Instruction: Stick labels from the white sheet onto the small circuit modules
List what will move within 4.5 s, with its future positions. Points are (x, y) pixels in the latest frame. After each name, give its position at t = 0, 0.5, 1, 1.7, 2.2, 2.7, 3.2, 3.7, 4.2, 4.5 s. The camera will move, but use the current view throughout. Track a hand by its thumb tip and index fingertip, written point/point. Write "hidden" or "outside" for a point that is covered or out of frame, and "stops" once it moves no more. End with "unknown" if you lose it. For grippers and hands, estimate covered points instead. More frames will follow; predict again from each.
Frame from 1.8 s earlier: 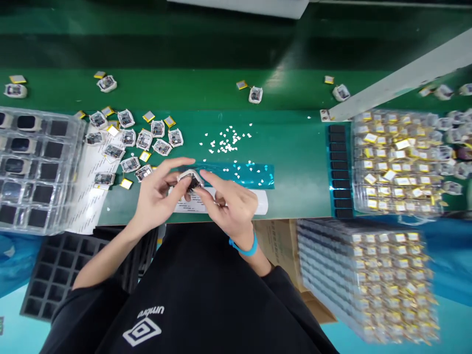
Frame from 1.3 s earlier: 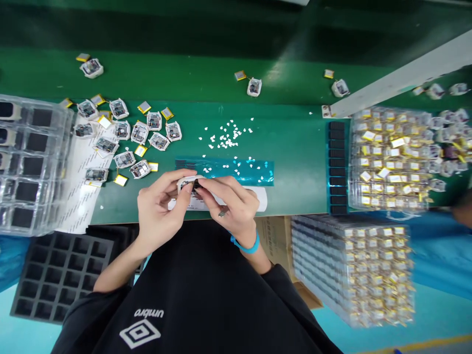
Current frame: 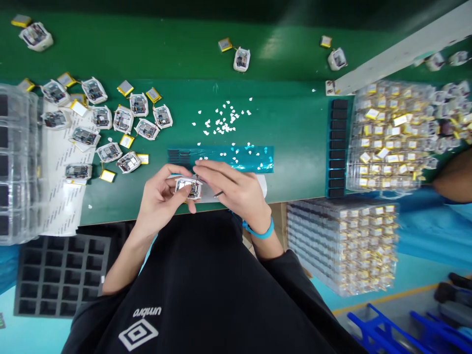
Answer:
metal tweezers: (219, 194) (211, 209) (230, 192) (226, 193) (228, 193) (223, 189) (227, 196) (230, 195) (230, 190) (229, 187)
white circuit module with yellow battery: (189, 188) (192, 187) (192, 191) (194, 192) (193, 193) (194, 192) (197, 196) (196, 198) (194, 196) (197, 203)
left hand: (202, 185)/(191, 177) (199, 181)/(193, 183) (198, 189)/(194, 186) (201, 189)/(195, 188) (200, 188)/(195, 188) (199, 190)/(194, 188) (202, 195)/(197, 193) (203, 196)/(201, 194) (201, 196)/(198, 189) (199, 204)/(192, 199)
right hand: (211, 175)/(192, 167) (213, 186)/(192, 174) (196, 182)/(193, 178) (202, 179)/(188, 179) (201, 181)/(187, 178) (200, 179)/(189, 182) (205, 183)/(191, 186) (202, 186)/(192, 185) (199, 189)/(193, 190) (210, 183)/(198, 198)

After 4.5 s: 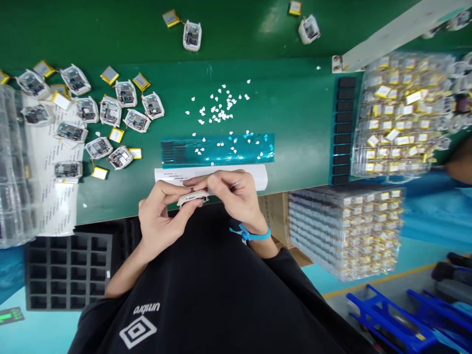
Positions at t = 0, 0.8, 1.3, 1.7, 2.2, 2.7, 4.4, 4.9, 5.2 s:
metal tweezers: (227, 179) (227, 174) (224, 172) (225, 174) (249, 169) (234, 171) (205, 159) (214, 171) (228, 180)
white circuit module with yellow battery: (193, 198) (183, 189) (188, 189) (185, 187) (183, 186) (192, 191) (180, 164) (136, 158) (105, 157)
small white label: hidden hidden hidden hidden (204, 179) (186, 191) hidden hidden hidden
left hand: (195, 199)/(188, 194) (184, 189)/(187, 186) (189, 189)/(193, 186) (186, 187)/(189, 185) (184, 182)/(187, 177) (201, 203)/(202, 176) (177, 165)/(186, 163) (137, 155)/(140, 165) unknown
right hand: (205, 176)/(194, 193) (218, 166)/(215, 175) (215, 165)/(211, 175) (217, 165)/(211, 177) (249, 153)/(229, 168) (227, 160)/(215, 177) (196, 146)/(181, 145) (204, 165)/(185, 160) (214, 170)/(198, 162)

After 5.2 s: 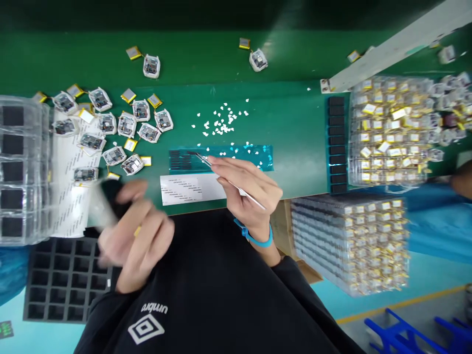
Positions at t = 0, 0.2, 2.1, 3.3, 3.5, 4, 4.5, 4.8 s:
metal tweezers: (231, 182) (230, 181) (212, 216) (246, 203) (249, 201) (257, 192) (216, 196) (225, 194)
white circuit module with yellow battery: (122, 161) (100, 160) (168, 169) (76, 61) (74, 59) (64, 52) stops
white circuit module with yellow battery: (151, 67) (151, 67) (151, 67) (151, 67) (151, 67) (132, 79) (188, 171) (191, 174)
right hand: (219, 174)/(205, 166) (219, 176)/(206, 168) (196, 205)/(188, 204) (231, 193)/(227, 185) (236, 192)/(228, 184) (243, 186)/(221, 186) (194, 177)/(180, 170) (205, 177)/(199, 176)

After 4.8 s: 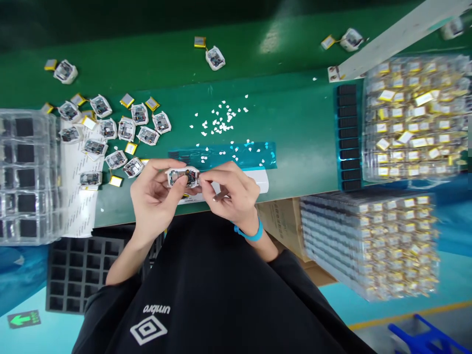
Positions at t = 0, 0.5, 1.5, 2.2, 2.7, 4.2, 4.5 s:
metal tweezers: (222, 196) (227, 193) (235, 190) (212, 201) hidden (229, 186) (242, 180)
white circuit module with yellow battery: (183, 178) (180, 185) (198, 192) (195, 190) (197, 197) (186, 192) (194, 188)
left hand: (192, 176)/(183, 167) (185, 179)/(188, 169) (203, 190)/(207, 188) (198, 187)/(198, 186) (199, 196)/(196, 196) (191, 194)/(191, 191) (200, 189)/(199, 181)
right hand: (202, 179)/(196, 179) (200, 180)/(186, 181) (226, 177)/(211, 172) (218, 186)/(201, 184) (200, 193)/(202, 193) (223, 178)/(216, 187) (239, 173)/(227, 180)

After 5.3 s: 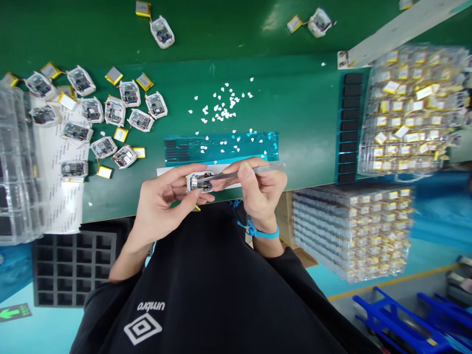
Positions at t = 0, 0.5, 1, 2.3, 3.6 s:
metal tweezers: (242, 172) (244, 177) (233, 153) (224, 170) (200, 201)
white circuit module with yellow battery: (199, 183) (199, 184) (183, 177) (144, 143) (163, 156)
left hand: (207, 189)/(210, 168) (200, 185)/(207, 172) (182, 174)/(186, 166) (150, 143)/(150, 152) (171, 151)/(167, 157)
right hand: (239, 163)/(222, 173) (238, 174)/(220, 174) (225, 152)/(211, 149) (216, 168)/(213, 156) (188, 196)/(182, 196)

